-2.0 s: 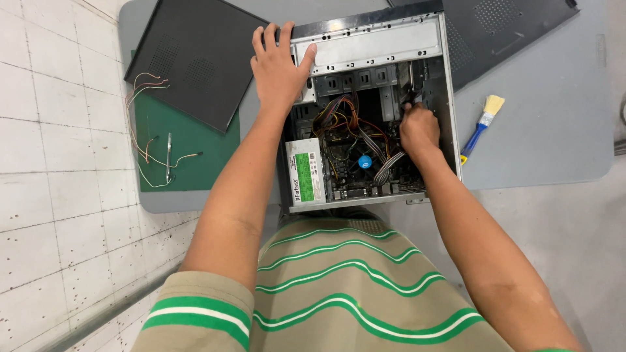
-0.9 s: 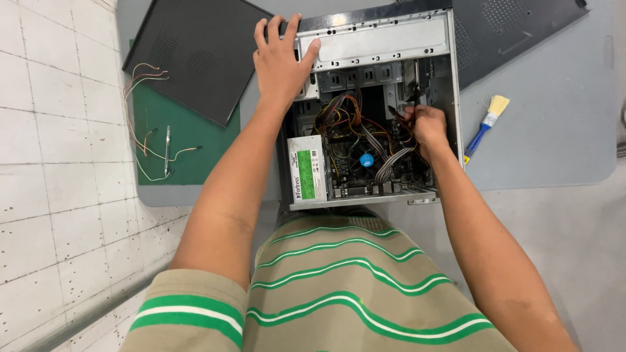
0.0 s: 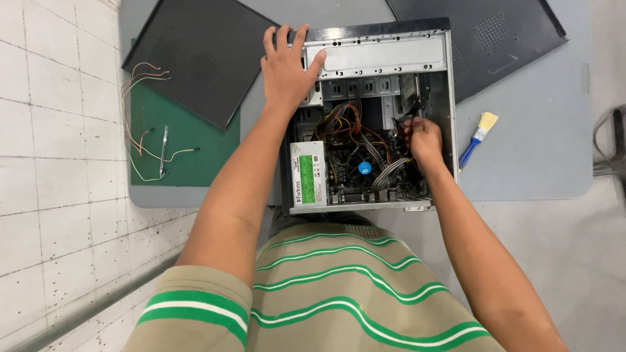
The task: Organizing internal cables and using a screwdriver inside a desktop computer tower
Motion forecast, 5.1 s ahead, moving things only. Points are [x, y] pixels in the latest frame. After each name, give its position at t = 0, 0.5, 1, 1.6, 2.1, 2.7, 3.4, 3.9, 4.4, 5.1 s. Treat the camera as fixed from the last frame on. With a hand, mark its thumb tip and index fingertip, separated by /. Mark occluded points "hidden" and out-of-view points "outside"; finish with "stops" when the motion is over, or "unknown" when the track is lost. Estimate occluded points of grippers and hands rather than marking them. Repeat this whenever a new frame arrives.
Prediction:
red, yellow and black power cable with connectors: [402, 130] [402, 130] [404, 132] [413, 136] [436, 143] [451, 151] [431, 130] [425, 133] [424, 134] [426, 139]
right hand: [418, 117]/[405, 124] [416, 118]/[405, 122] [416, 128]/[419, 118] [418, 141]/[420, 144] [441, 150]/[443, 155] [473, 173]/[469, 190] [430, 155]/[445, 129] [413, 163]/[428, 162] [394, 172]/[398, 177] [392, 181]/[404, 172]

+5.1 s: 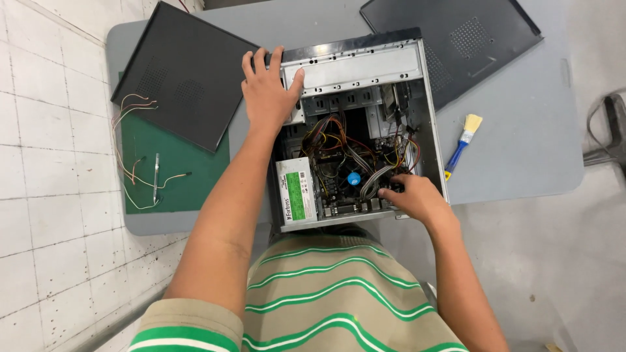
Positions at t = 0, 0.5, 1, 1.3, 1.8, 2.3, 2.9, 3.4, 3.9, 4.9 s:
red, yellow and black power cable with connectors: [411, 147] [414, 145] [409, 143] [408, 144] [408, 144] [398, 146] [380, 159] [373, 148] [368, 148] [361, 155]
left hand: [299, 70]/[280, 49] [297, 72]/[279, 51] [298, 70]/[280, 50] [298, 70]/[280, 49] [298, 70]/[280, 50] [369, 152]/[369, 149] [368, 163]/[360, 153] [363, 148]/[368, 140] [372, 149]/[363, 141] [339, 152]/[343, 146]
right hand: [381, 191]/[392, 180] [393, 165]/[392, 167] [394, 168]/[396, 168] [394, 165]/[399, 170] [377, 169]/[387, 161] [385, 161]/[385, 153] [388, 155]/[385, 149] [386, 159]/[382, 150] [372, 156]/[369, 153] [385, 151]/[383, 146]

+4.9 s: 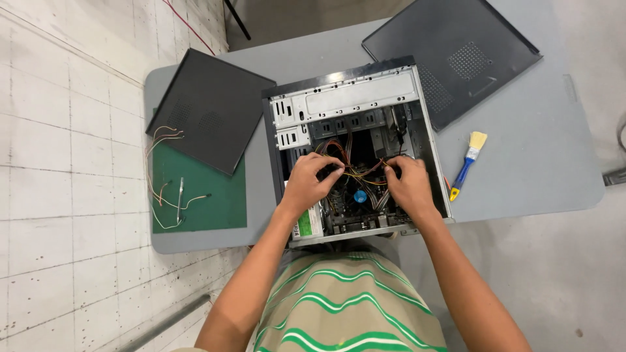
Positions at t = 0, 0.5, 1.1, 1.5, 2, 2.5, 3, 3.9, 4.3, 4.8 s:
red, yellow and black power cable with connectors: [364, 173] [354, 169] [362, 171] [367, 169] [361, 162] [354, 158] [337, 132] [318, 152] [331, 155] [343, 157]
left hand: [341, 171]/[344, 164] [349, 173]/[349, 152] [348, 173]/[352, 164] [343, 166]/[345, 159] [338, 158]/[337, 152] [328, 152]/[330, 148] [302, 144]/[308, 137] [291, 144]/[297, 143] [299, 140]/[305, 141] [319, 147]/[325, 150]
right hand: [388, 169]/[386, 164] [363, 165]/[359, 158] [381, 169]/[381, 153] [397, 183]/[398, 174] [395, 179]/[387, 169] [390, 181]/[390, 168] [401, 175]/[397, 166] [398, 170]/[390, 164] [336, 188]/[329, 188] [355, 178]/[340, 183]

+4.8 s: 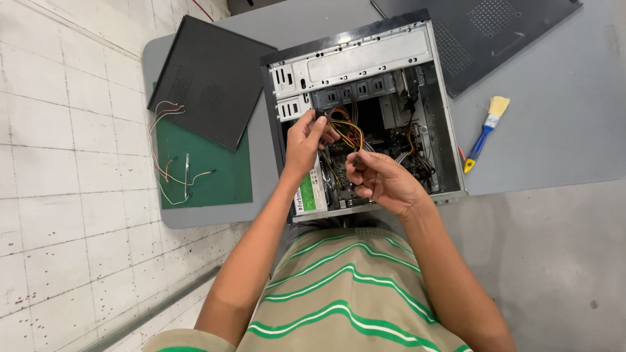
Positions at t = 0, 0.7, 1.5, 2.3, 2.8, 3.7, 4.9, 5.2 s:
red, yellow and black power cable with connectors: [350, 129] [363, 161] [387, 207] [383, 205] [384, 205] [450, 126] [445, 114] [443, 115]
left hand: [324, 118]/[332, 122] [340, 155]/[341, 152] [369, 189]/[361, 202] [359, 180]/[354, 200] [362, 182]/[355, 198] [369, 188]/[372, 175] [313, 123]/[312, 107] [314, 123]/[311, 108]
right hand: [362, 151]/[347, 156] [396, 177]/[395, 171] [386, 190]/[393, 184] [390, 192]/[387, 191] [387, 188]/[383, 187] [461, 146]/[448, 150] [441, 148]/[422, 154] [442, 144]/[427, 149]

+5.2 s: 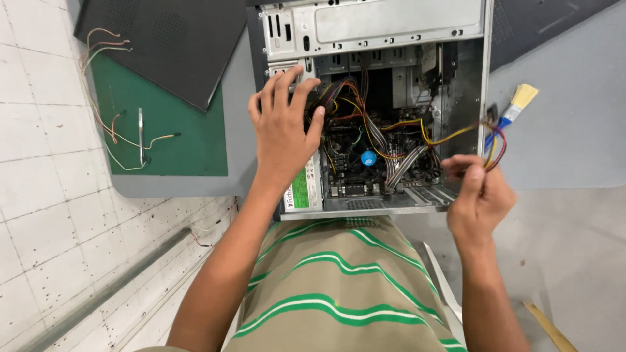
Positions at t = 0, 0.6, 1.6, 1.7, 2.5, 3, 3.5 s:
red, yellow and black power cable with connectors: [486, 125] [481, 83] [480, 91] [480, 92] [452, 124] [439, 151] [416, 180]
left hand: [319, 107]/[317, 86] [320, 107]/[316, 86] [392, 160]/[395, 137] [390, 156]/[394, 135] [414, 146]/[416, 133] [403, 173]/[406, 156] [401, 196]/[408, 192]
right hand: [479, 165]/[453, 161] [490, 131]/[466, 145] [477, 135]/[459, 148] [479, 137]/[456, 144] [421, 163]/[420, 153] [418, 173]/[417, 155] [413, 191]/[422, 216]

